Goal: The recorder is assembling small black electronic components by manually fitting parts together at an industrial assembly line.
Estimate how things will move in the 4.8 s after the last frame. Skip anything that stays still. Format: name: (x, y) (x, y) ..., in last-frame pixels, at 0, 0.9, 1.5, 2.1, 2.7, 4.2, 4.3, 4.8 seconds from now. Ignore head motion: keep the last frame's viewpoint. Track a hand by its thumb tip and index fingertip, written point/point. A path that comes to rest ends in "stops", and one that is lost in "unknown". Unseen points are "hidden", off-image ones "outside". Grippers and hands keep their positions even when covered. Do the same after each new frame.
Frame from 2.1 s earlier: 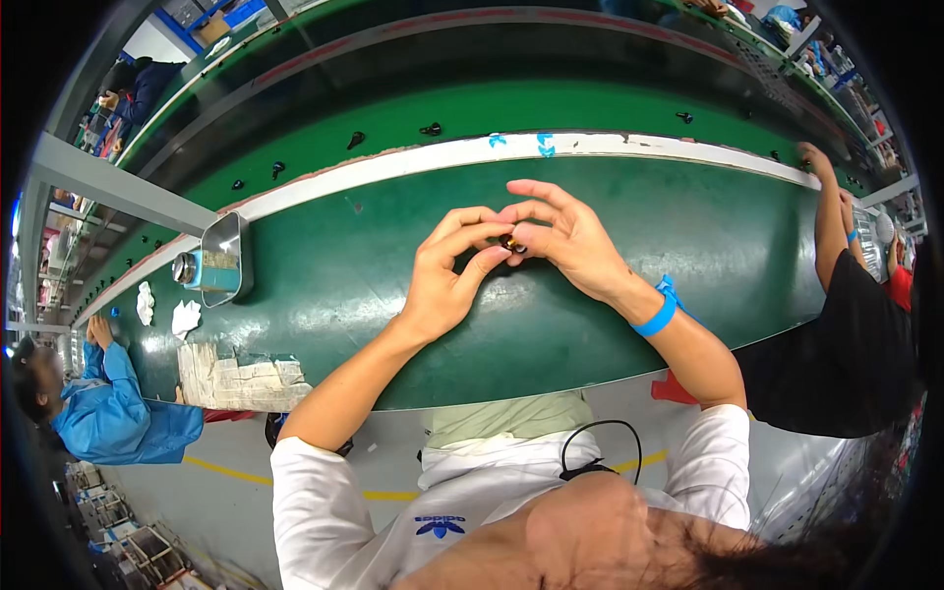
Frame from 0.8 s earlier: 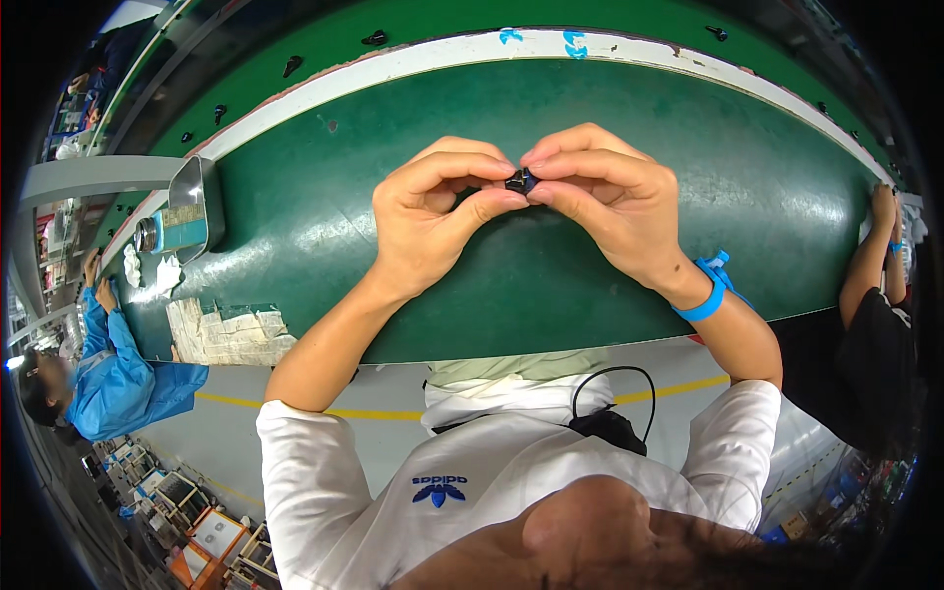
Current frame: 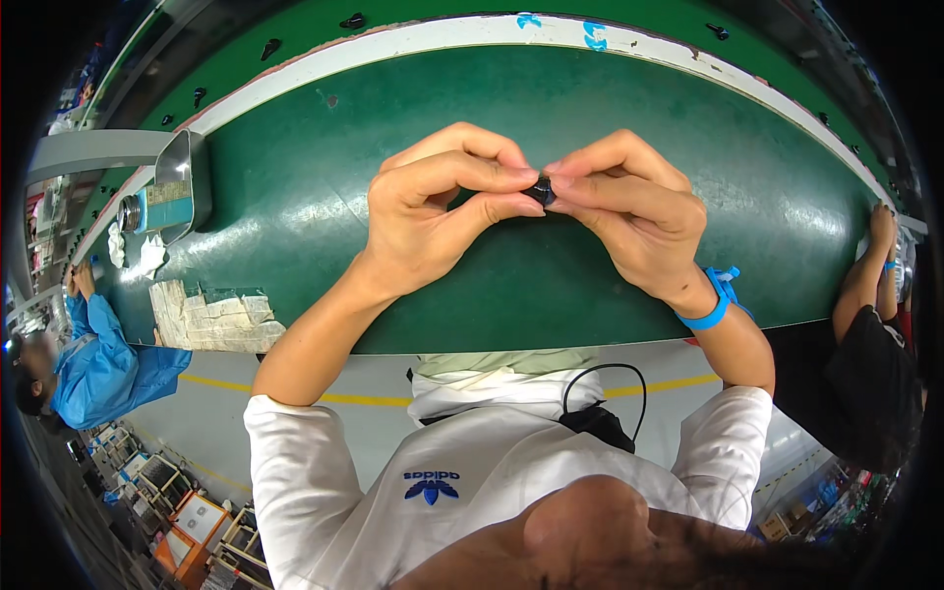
small black earbud: (541, 190) (539, 200) (540, 197) (537, 197) (532, 202) (416, 135) (415, 138) (437, 118)
left hand: (527, 205)/(528, 183) (518, 206)/(522, 194) (523, 208)/(527, 188) (522, 212)/(523, 186) (521, 217)/(518, 191) (390, 144)/(438, 97) (384, 154)/(431, 107) (448, 118)/(456, 88)
right hand: (560, 200)/(554, 183) (554, 207)/(550, 195) (553, 206)/(550, 187) (554, 206)/(544, 181) (549, 208)/(545, 191) (540, 173)/(522, 169) (538, 176)/(522, 173) (531, 175)/(520, 169)

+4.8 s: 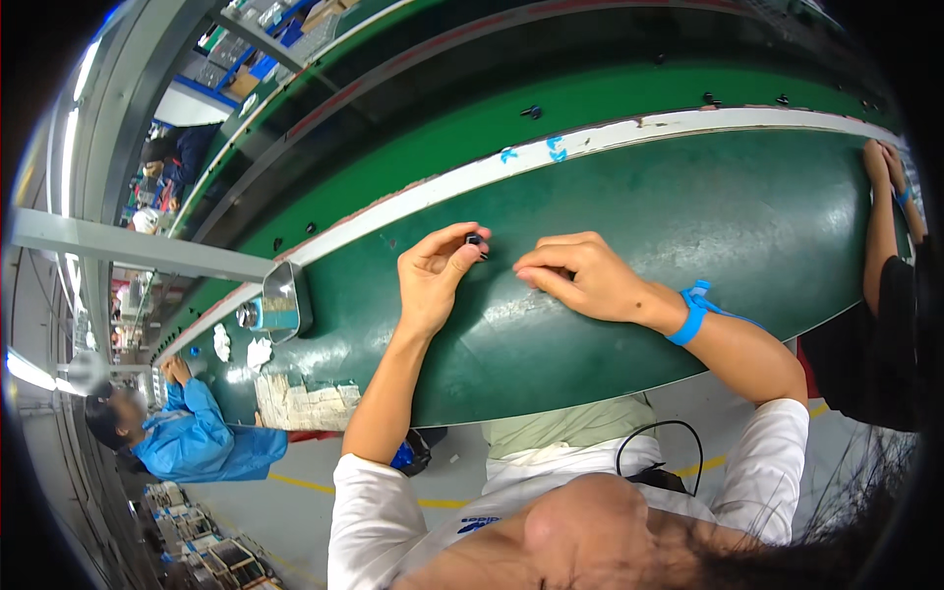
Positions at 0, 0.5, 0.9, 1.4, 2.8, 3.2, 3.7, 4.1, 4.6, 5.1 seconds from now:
small black earbud: (476, 243) (286, 239) stops
small black earbud: (659, 59) (659, 59) (659, 59) hidden (497, 258) (501, 257) (500, 269) (500, 271) (501, 276) (503, 281)
left hand: (471, 245)/(473, 222) (421, 174)/(406, 157) (454, 215)/(447, 196) (484, 238)/(491, 231) (495, 270)/(497, 250) (501, 271)/(501, 248) (505, 279)/(504, 260) (508, 287)/(505, 265) (508, 292)/(509, 274) (510, 297)/(510, 279)
right hand: (531, 272)/(525, 270) (535, 267)/(529, 263) (548, 230)/(533, 215) (624, 67)/(609, 50) (532, 246)/(514, 250) (529, 267)/(521, 247) (529, 282)/(523, 260) (529, 283)/(522, 262) (532, 291)/(524, 270) (536, 292)/(527, 275)

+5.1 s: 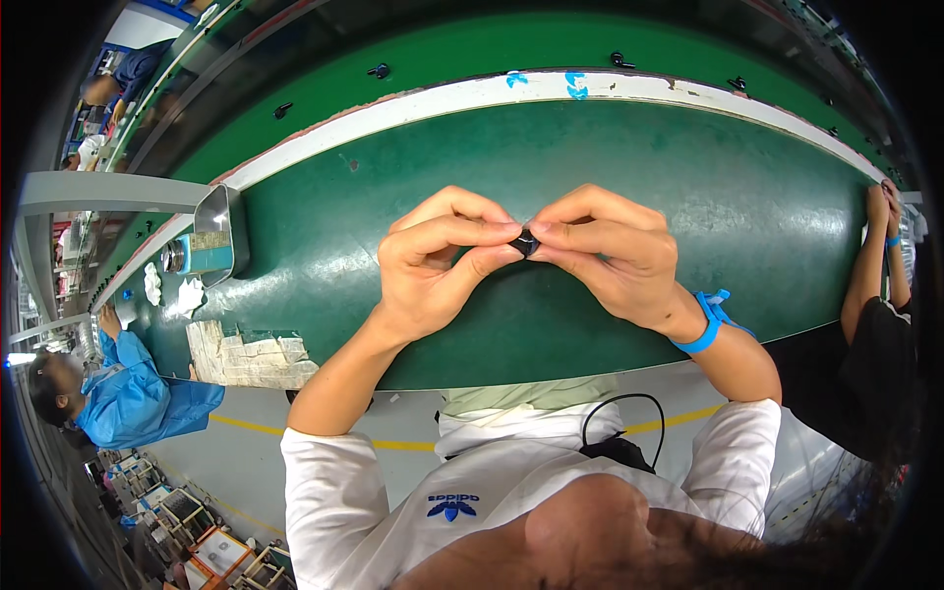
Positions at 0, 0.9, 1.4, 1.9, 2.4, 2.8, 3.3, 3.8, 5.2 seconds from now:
small black earbud: (525, 242) (530, 247) (586, 227) (567, 232) (563, 270) (451, 87) (312, 101) stops
left hand: (508, 253)/(515, 233) (514, 255)/(520, 241) (501, 205)/(517, 180) (422, 192)/(452, 159) (425, 218)/(462, 193) (408, 97)/(403, 75) (422, 114)/(419, 92) (446, 119)/(452, 108) (451, 130)/(459, 118)
right hand: (542, 252)/(539, 232) (538, 255)/(539, 238) (527, 202)/(522, 193) (535, 205)/(525, 205) (534, 213)/(526, 212) (528, 197)/(527, 193) (568, 168)/(585, 189) unknown

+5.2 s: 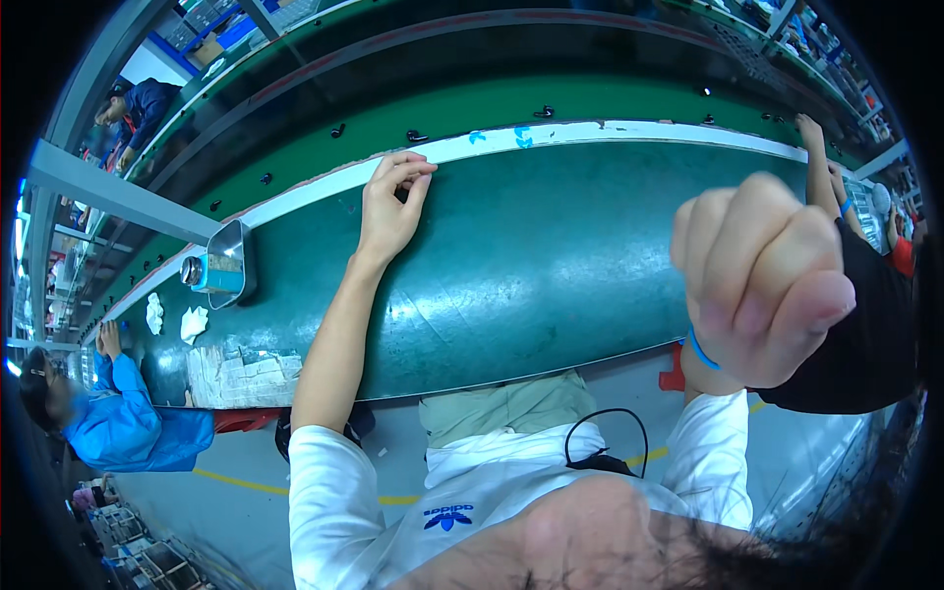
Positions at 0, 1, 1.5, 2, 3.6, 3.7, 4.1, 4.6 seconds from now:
left hand: (426, 178)/(433, 169) (427, 180)/(433, 170) (435, 185)/(443, 176) (426, 184)/(433, 175) (477, 183)/(484, 175) (443, 187)/(449, 178) (435, 183)/(441, 174) (433, 178)/(439, 163)
right hand: (824, 403)/(750, 328) (834, 270)/(798, 241) (838, 245)/(810, 207) unknown

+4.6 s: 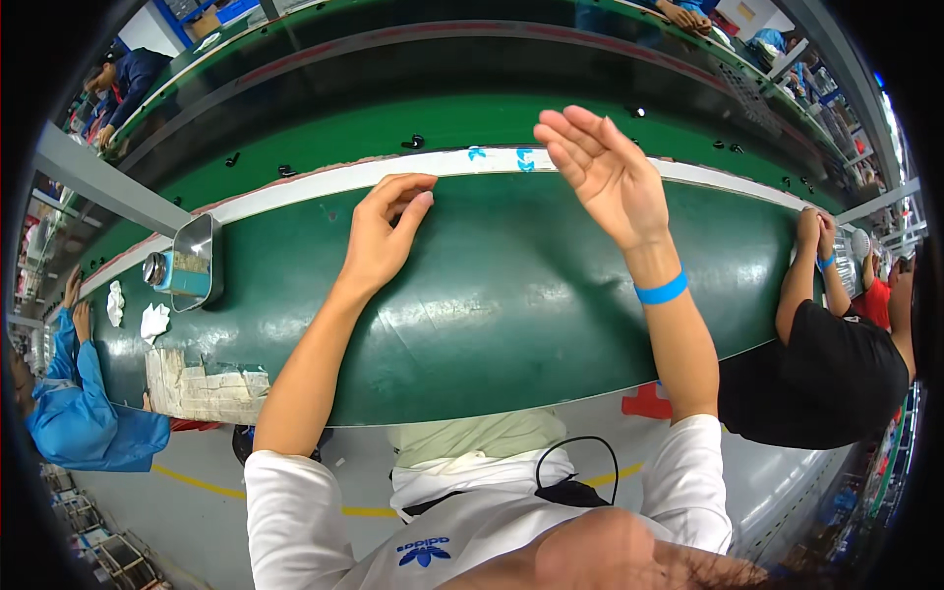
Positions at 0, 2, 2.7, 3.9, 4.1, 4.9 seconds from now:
small black earbud: (637, 112) (494, 205) (492, 215) (503, 233) (501, 225) (498, 218)
left hand: (427, 196)/(434, 181) (478, 240)/(488, 198) (479, 254)/(485, 228) (484, 268)/(497, 257) (483, 256)/(495, 238) (481, 252)/(487, 233)
right hand: (615, 122)/(568, 108) (509, 222)/(500, 195) (518, 239)/(509, 212) (506, 275)/(503, 243) (513, 259)/(506, 233) (511, 257)/(505, 236)

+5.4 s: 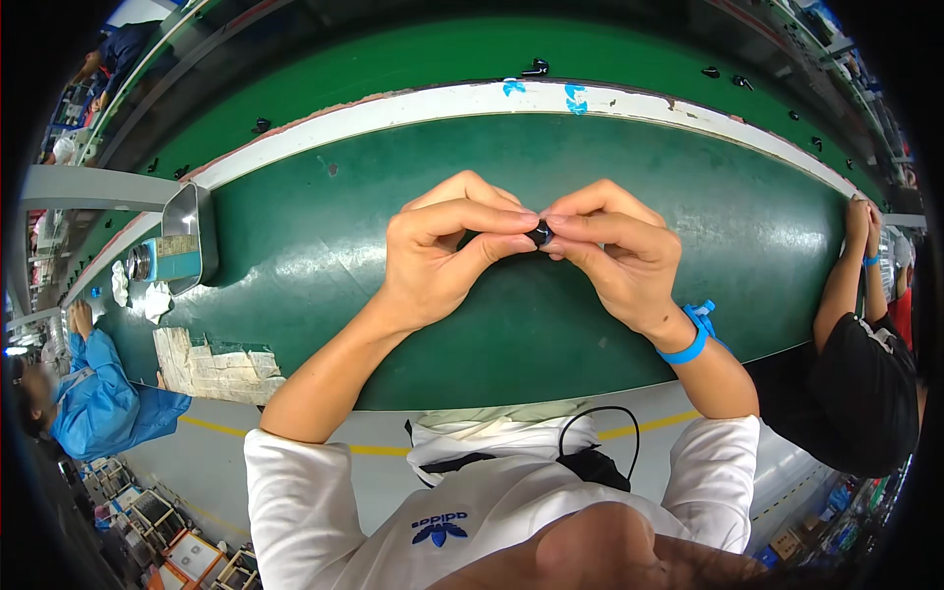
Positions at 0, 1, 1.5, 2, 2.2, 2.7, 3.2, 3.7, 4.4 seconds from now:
small black earbud: (540, 233) (505, 164) (470, 148) (377, 81) (337, 57) stops
left hand: (521, 241)/(531, 224) (461, 159)/(490, 144) (422, 142)/(454, 137) (386, 123)/(382, 93) (398, 126)/(401, 99) (425, 141)/(406, 197) (424, 138)/(406, 195) (414, 133)/(403, 194) (417, 132)/(403, 195)
right hand: (557, 239)/(550, 223) (543, 220)/(534, 198) (531, 234)/(524, 224) (529, 239)/(523, 230) (530, 239)/(522, 229) (548, 200)/(530, 188) (598, 158)/(559, 155) (610, 158)/(597, 186) (577, 169)/(576, 189)

